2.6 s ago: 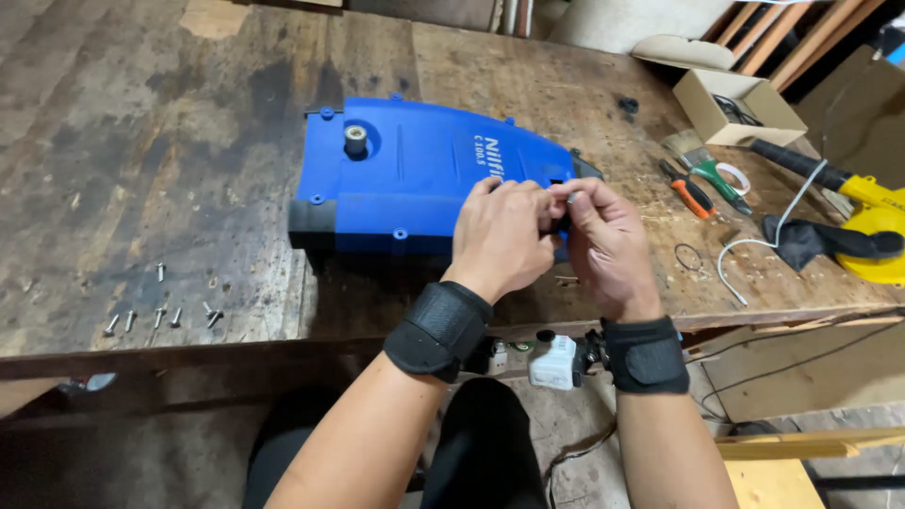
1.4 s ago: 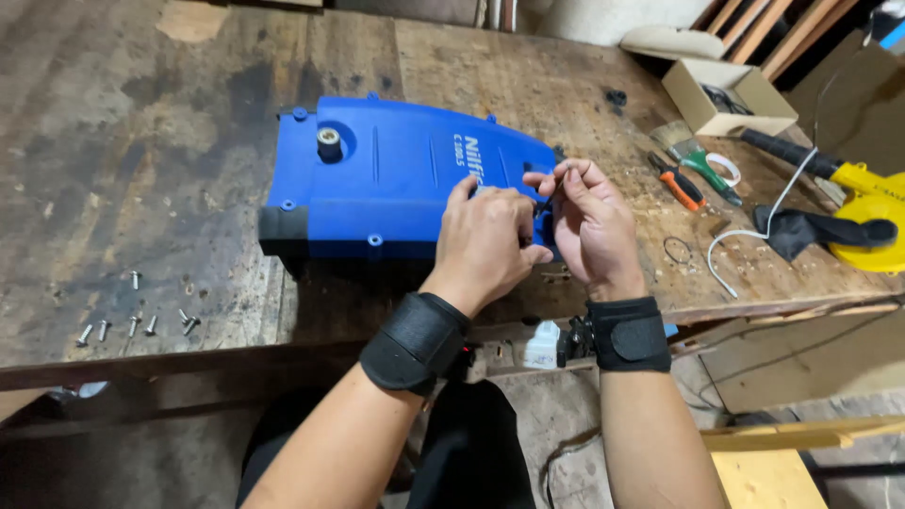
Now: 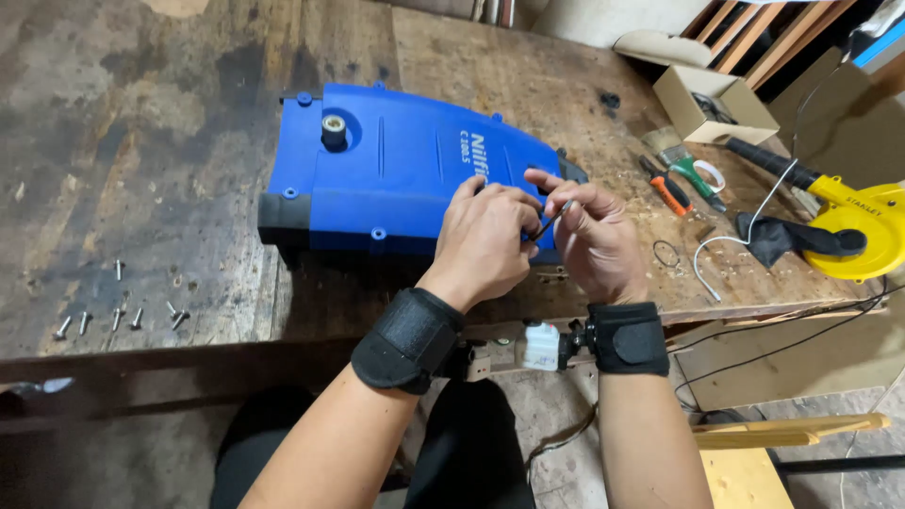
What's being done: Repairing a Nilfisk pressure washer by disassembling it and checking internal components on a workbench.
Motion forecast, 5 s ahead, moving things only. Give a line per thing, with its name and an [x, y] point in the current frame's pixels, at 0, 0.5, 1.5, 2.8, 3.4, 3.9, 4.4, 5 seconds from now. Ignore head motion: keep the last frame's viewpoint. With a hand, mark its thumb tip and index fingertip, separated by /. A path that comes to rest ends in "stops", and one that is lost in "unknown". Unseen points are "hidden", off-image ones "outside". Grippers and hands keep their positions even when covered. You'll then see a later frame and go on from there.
metal L-shaped hex key: [552, 221] [559, 212] [564, 207] [555, 209] [584, 199] [563, 194] [561, 202] [681, 221]
small silver screw: hidden hidden hidden hidden [528, 218] [24, 262] [39, 296] [56, 334]
left hand: [530, 250]/[530, 243] [541, 233]/[532, 229] [553, 234]/[536, 225] [543, 246]/[533, 238] [538, 226]/[521, 222] [16, 271]/[9, 252] outside/[7, 329] [36, 312]/[8, 287]
right hand: [573, 210]/[562, 202] [559, 214]/[553, 202] [552, 218]/[557, 226] [556, 217]/[551, 213] [599, 186]/[582, 191] [572, 184]/[562, 186] [568, 192]/[556, 196] [690, 202]/[675, 206]

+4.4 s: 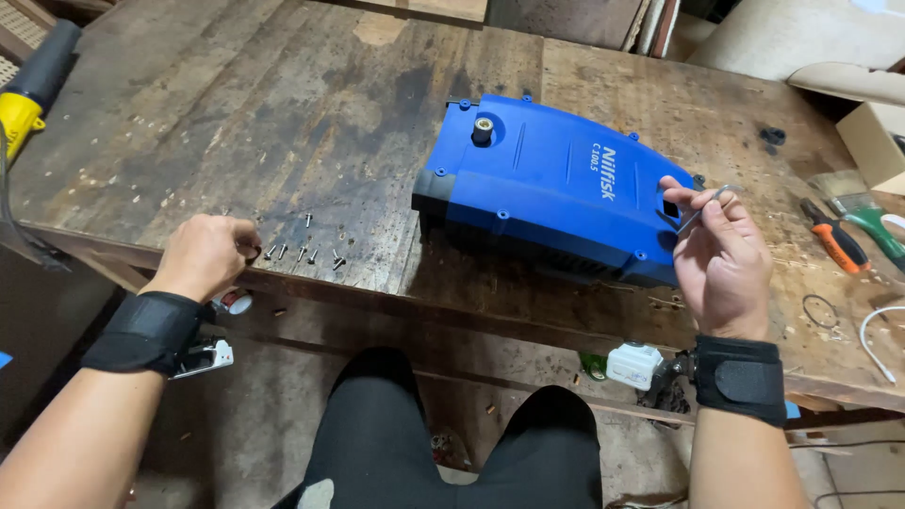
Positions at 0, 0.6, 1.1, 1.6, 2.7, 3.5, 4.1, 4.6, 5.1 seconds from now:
blue Nilfisk pressure washer: [557, 187] [557, 187] [569, 198] [574, 206] [585, 207] [586, 199] [579, 193] [581, 192] [583, 184]
metal L-shaped hex key: [706, 209] [849, 251] [736, 275] [716, 316] [707, 364] [638, 380] [582, 366] [600, 366] [591, 370]
small silver screw: [285, 218] [282, 246] stops
left hand: [249, 247]/[257, 240] [284, 226]/[275, 205] [494, 285]/[516, 217] [512, 251]/[502, 180] [604, 408]/[620, 301] [520, 324]/[542, 272] [515, 325]/[518, 290] [532, 328]/[526, 297] [531, 331]/[528, 305]
right hand: [715, 201]/[701, 202] [865, 232]/[843, 234] [739, 282]/[728, 286] [717, 327]/[712, 310] [689, 374]/[673, 360] [632, 390]/[621, 391] [581, 371]/[585, 374] [598, 371]/[599, 371] [588, 377]/[591, 374]

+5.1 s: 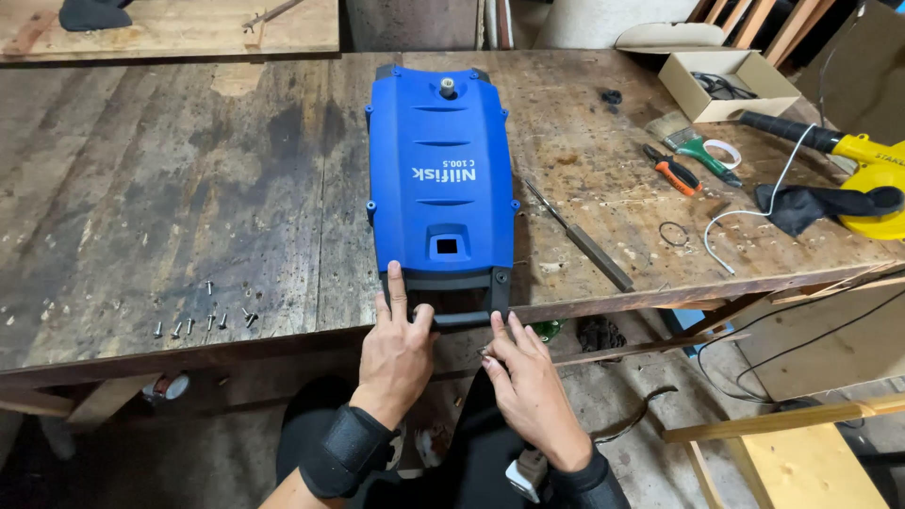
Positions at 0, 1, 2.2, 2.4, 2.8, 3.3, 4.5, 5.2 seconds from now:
blue Nilfisk pressure washer: [441, 189] [444, 221] [441, 210] stops
metal L-shaped hex key: [488, 353] hidden [544, 333] [562, 324] [568, 310] [566, 299] [543, 304] [427, 282]
small silver screw: [223, 321] [223, 321] hidden hidden hidden hidden [390, 271] [385, 281]
left hand: [431, 336]/[420, 313] [434, 383]/[416, 360] [237, 331]/[226, 319] [256, 326]/[243, 315] [262, 317]/[255, 315] [347, 278]/[359, 259] [392, 295]/[389, 288] [393, 304]/[393, 282]
right hand: [486, 361]/[490, 357] [473, 398]/[468, 368] [545, 333]/[539, 325] [566, 326]/[561, 316] [572, 313]/[569, 300] [572, 306]/[576, 295] [544, 308]/[547, 295] [429, 284]/[427, 270]

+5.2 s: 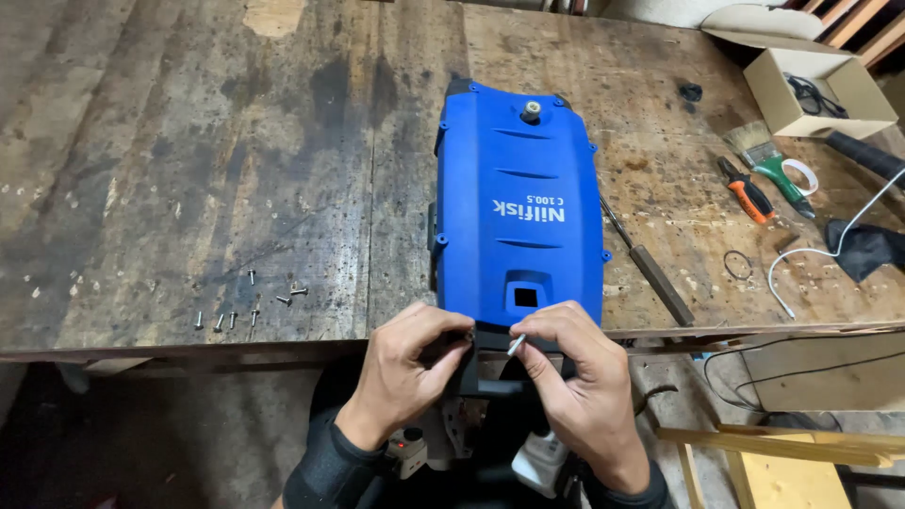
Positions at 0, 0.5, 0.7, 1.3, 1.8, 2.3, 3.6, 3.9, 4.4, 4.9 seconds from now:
metal L-shaped hex key: [516, 344] [484, 330] [480, 331] [479, 332] [483, 332] [502, 338] [492, 343] [493, 339] [486, 333] [482, 314]
left hand: [463, 346]/[466, 323] [476, 347]/[473, 317] [473, 339]/[469, 325] [477, 338]/[474, 323] [481, 345]/[473, 320] [476, 337]/[474, 324] [474, 336]/[473, 322] [479, 337]/[475, 323] [480, 341]/[494, 314] [481, 322]/[474, 313]
right hand: [517, 344]/[519, 332] [497, 339]/[498, 326] [500, 337]/[500, 321] [497, 338]/[494, 320] [505, 345]/[489, 318] [532, 355]/[530, 327] [502, 374]/[506, 350] [512, 357]/[514, 346] [500, 344]/[500, 328] [541, 344]/[544, 326]

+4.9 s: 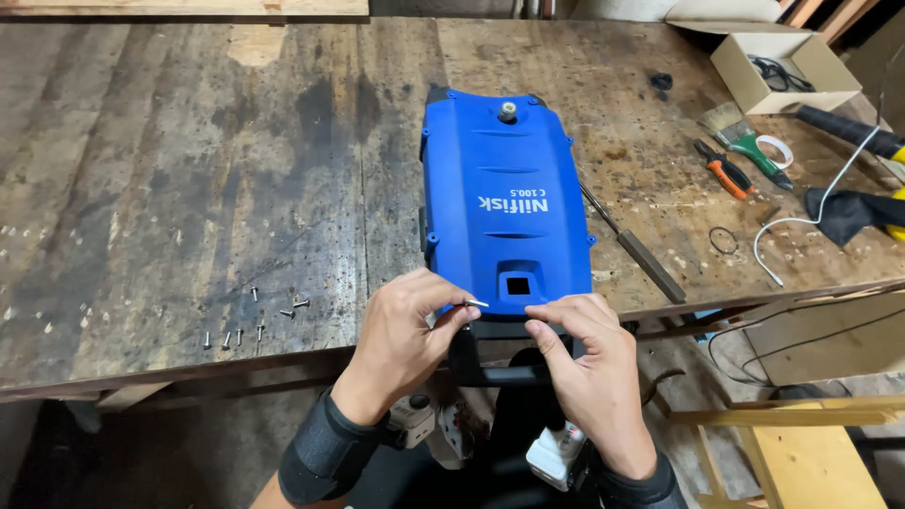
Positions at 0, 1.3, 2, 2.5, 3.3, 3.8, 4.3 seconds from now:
metal L-shaped hex key: [474, 304] [474, 306] [473, 313] [458, 310] [445, 320] [465, 303] [468, 304]
right hand: [532, 327]/[533, 310] [505, 327]/[482, 303] [514, 336]/[481, 312] [479, 322]/[473, 307] [471, 321]/[462, 309] [482, 312]/[462, 304] [471, 313]/[482, 300]

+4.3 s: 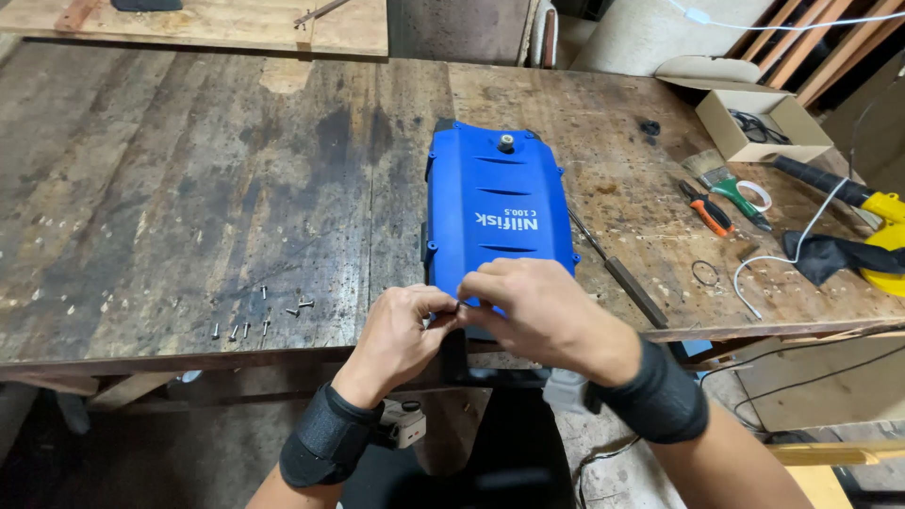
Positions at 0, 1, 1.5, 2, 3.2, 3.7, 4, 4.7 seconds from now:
left hand: [462, 316]/[458, 307] [453, 326]/[467, 319] [461, 323]/[460, 311] [460, 327]/[462, 318] [453, 328]/[458, 322] [454, 327]/[458, 320] [457, 332]/[457, 324] [462, 333]/[456, 327]
right hand: [463, 312]/[474, 301] [451, 305]/[465, 299] [465, 311]/[485, 303] [480, 326]/[468, 311] [474, 328]/[459, 315] [476, 312]/[435, 291] [471, 313]/[449, 301] [468, 335]/[461, 318]

